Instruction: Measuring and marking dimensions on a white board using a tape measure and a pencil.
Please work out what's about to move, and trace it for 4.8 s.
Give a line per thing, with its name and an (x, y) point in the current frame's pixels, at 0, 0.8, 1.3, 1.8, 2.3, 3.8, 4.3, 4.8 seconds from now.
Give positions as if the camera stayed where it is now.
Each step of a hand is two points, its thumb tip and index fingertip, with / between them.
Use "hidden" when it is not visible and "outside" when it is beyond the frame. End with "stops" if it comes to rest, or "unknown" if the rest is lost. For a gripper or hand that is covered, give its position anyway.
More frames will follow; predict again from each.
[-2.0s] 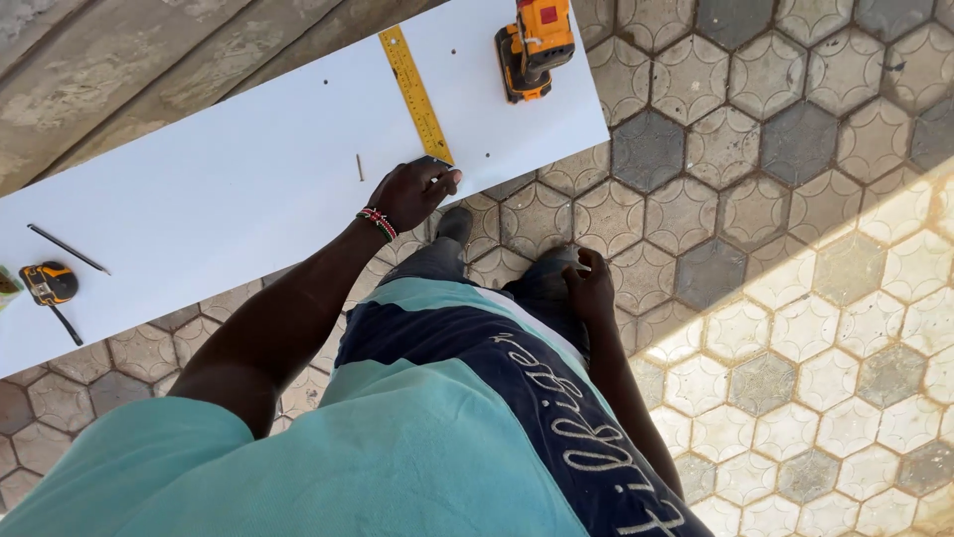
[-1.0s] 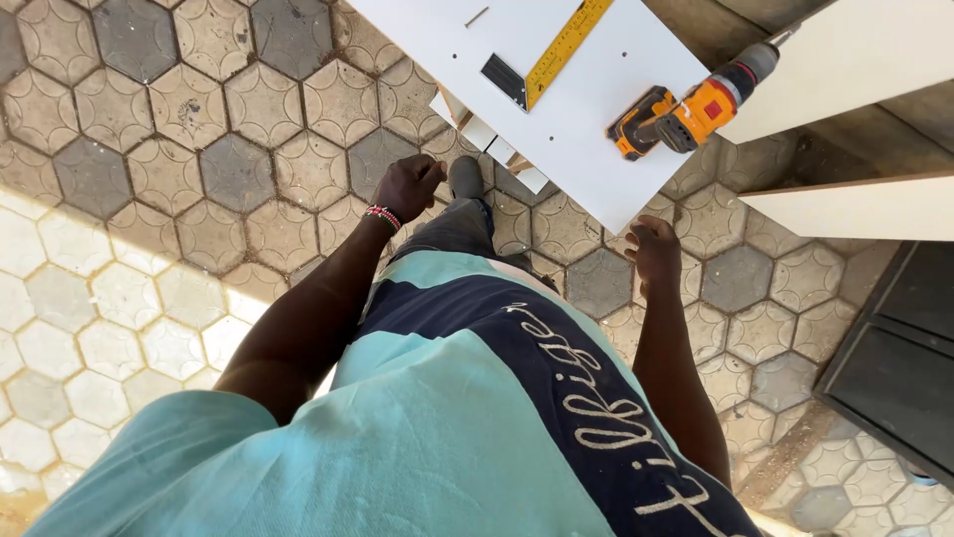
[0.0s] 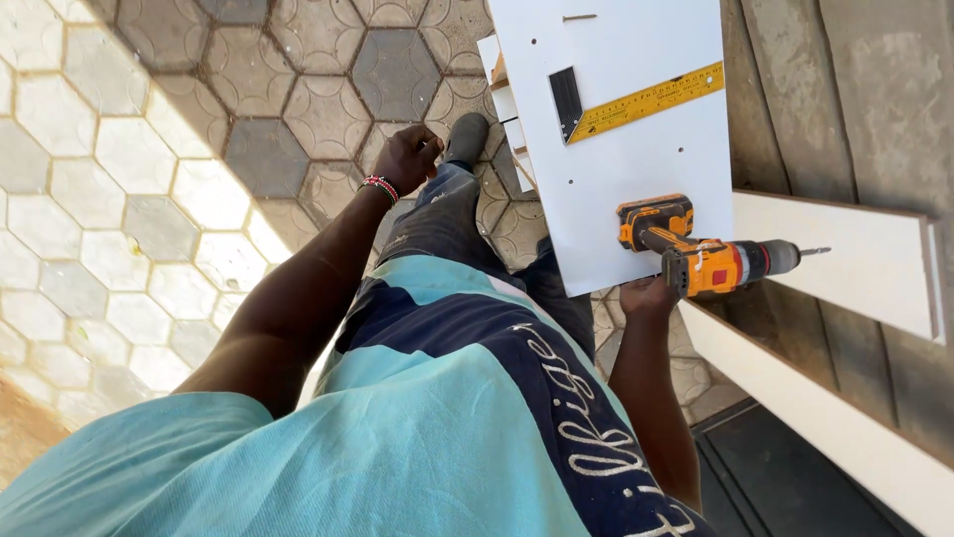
long white board with drilled holes: (619, 104) (589, 183) (520, 150) (498, 151) (510, 141) (507, 145) (498, 150) (497, 150)
left hand: (439, 140)/(440, 152) (580, 283)/(570, 268) (592, 248)/(591, 252) (591, 250)/(588, 248) (601, 245)/(598, 245) (598, 249)/(593, 248) stops
right hand: (674, 238)/(652, 230) (657, 238)/(630, 248) (654, 233)/(640, 246) (643, 234)/(656, 251) (649, 231)/(665, 247) (653, 238)/(661, 252) (666, 242)/(654, 246) (669, 243)/(657, 250)

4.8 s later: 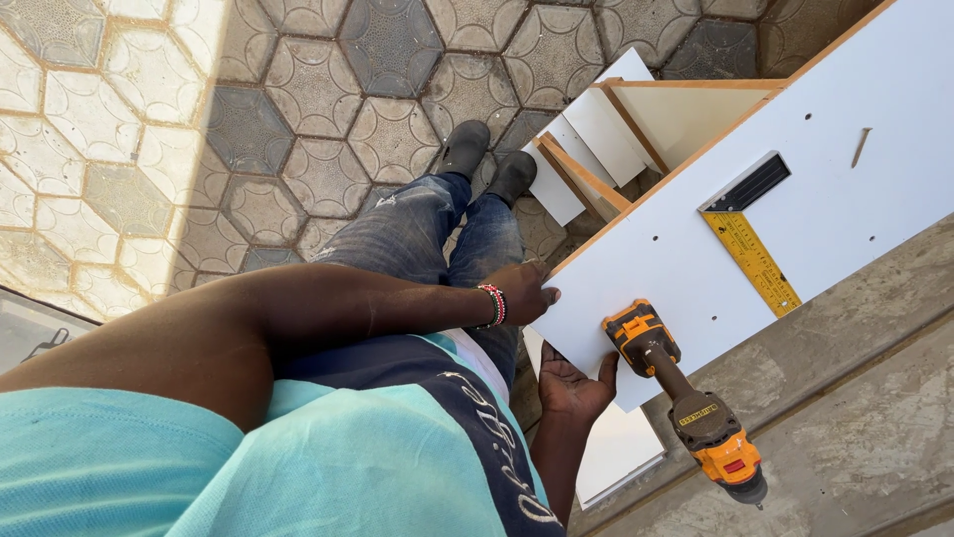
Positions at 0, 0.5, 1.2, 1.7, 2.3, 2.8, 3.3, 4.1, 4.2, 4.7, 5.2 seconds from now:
long white board with drilled holes: (805, 186) (804, 191) (818, 193) (813, 191) (825, 194) (823, 196) (820, 185) (820, 179) (819, 179) (832, 180) (836, 180)
right hand: (617, 344)/(591, 333) (618, 347)/(596, 337) (621, 354)/(602, 342) (622, 352)/(601, 340) (631, 363)/(604, 353) (629, 359)/(603, 349) (616, 354)/(595, 343) (617, 349)/(595, 338) (615, 348)/(593, 338) (620, 354)/(589, 352) (620, 358)/(594, 352)

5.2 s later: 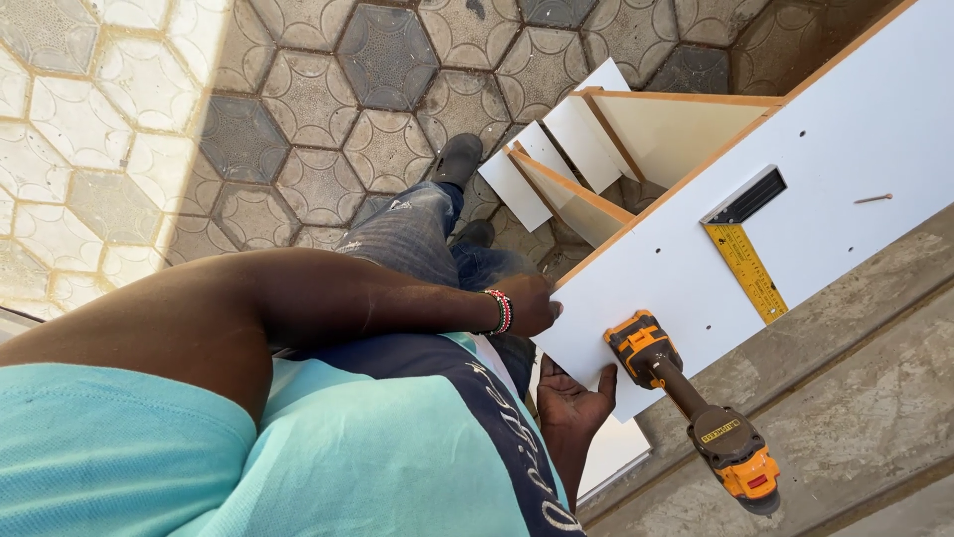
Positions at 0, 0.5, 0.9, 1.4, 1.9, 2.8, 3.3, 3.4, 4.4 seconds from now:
long white board with drilled holes: (805, 194) (806, 206) (804, 217) (812, 217) (811, 216) (770, 209) (771, 212) (768, 214) (778, 220)
left hand: (562, 304)/(547, 297) (566, 313)/(554, 302) (565, 319)/(552, 316) (566, 320)/(549, 311) (569, 322)/(550, 316) (551, 294)/(540, 287) (552, 299)/(541, 293) (538, 301)/(540, 291) (549, 300)/(544, 292)
right hand: (617, 356)/(592, 351) (626, 372)/(602, 360) (631, 375)/(607, 361) (619, 377)/(607, 354) (624, 378)/(611, 359) (620, 348)/(592, 346) (624, 348)/(592, 343) (626, 347)/(591, 342) (633, 354)/(595, 356)

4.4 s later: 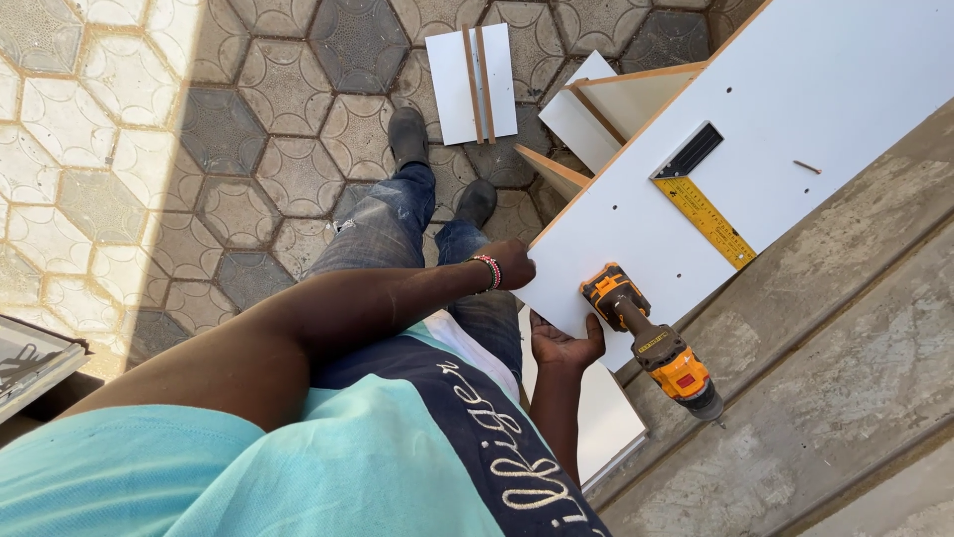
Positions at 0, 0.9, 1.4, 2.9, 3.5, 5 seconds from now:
long white board with drilled holes: (757, 146) (753, 148) (751, 154) (653, 232) (624, 255) (624, 255)
short white panel with brown edges: (602, 410) (602, 410) (602, 410) (602, 410) (588, 421) (408, 290)
left hand: (523, 263)/(518, 256) (518, 266)/(522, 254) (537, 265)/(518, 260) (531, 259)/(498, 240) (447, 254)/(415, 246) (368, 206)/(359, 215)
right hand: (604, 301)/(571, 316) (596, 296)/(571, 304) (591, 300)/(567, 307) (572, 388)/(560, 392) (572, 435)/(602, 459) (423, 335)/(442, 320)

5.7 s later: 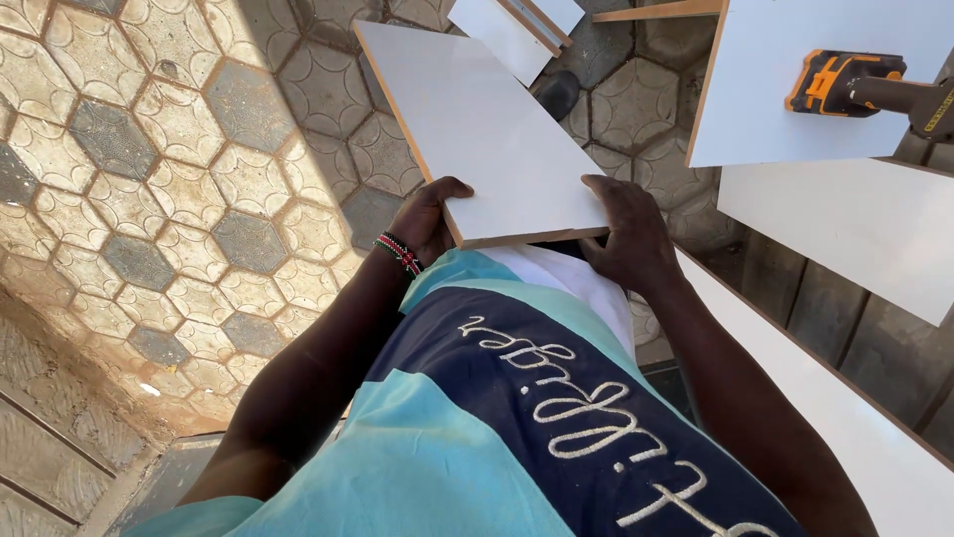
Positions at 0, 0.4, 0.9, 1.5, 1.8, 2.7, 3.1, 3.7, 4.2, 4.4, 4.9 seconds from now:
short white panel with brown edges: (480, 137) (524, 73) (533, 31) outside outside outside outside outside outside outside outside
left hand: (468, 196)/(480, 189) (486, 127)/(494, 125) (480, 70)/(490, 78) (467, 36)/(481, 50) (467, 29)/(481, 43) (473, 27)/(484, 47) (458, 12)/(469, 36) outside outside outside outside
right hand: (584, 231)/(581, 177) (589, 177)/(564, 135) (575, 158)/(560, 107) (557, 131)/(548, 80) (556, 131)/(549, 75) (554, 129)/(550, 78) (536, 112)/(532, 70) (530, 67)/(537, 34) (522, 60)/(529, 24) (502, 38)/outside outside

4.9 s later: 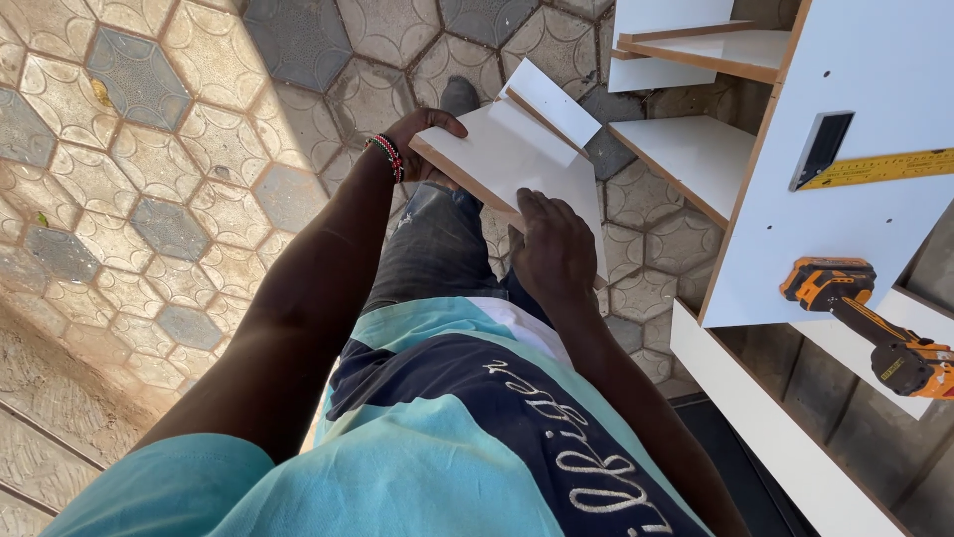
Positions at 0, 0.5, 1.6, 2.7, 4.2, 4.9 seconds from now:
small white base with two wooden strips: (546, 115) (546, 115) (546, 115) (546, 115) (540, 112) outside
short white panel with brown edges: (517, 161) (489, 133) (516, 151) (528, 159) (547, 159) outside
left hand: (464, 135)/(476, 149) (450, 98)/(463, 112) (482, 112)/(489, 121) (500, 132)/(506, 140) (538, 123)/(515, 140) outside
right hand: (513, 227)/(519, 195) (508, 188)/(513, 150) (545, 206)/(555, 172) (548, 211)/(550, 183) (565, 209)/(579, 190) (547, 11)/(565, 42)

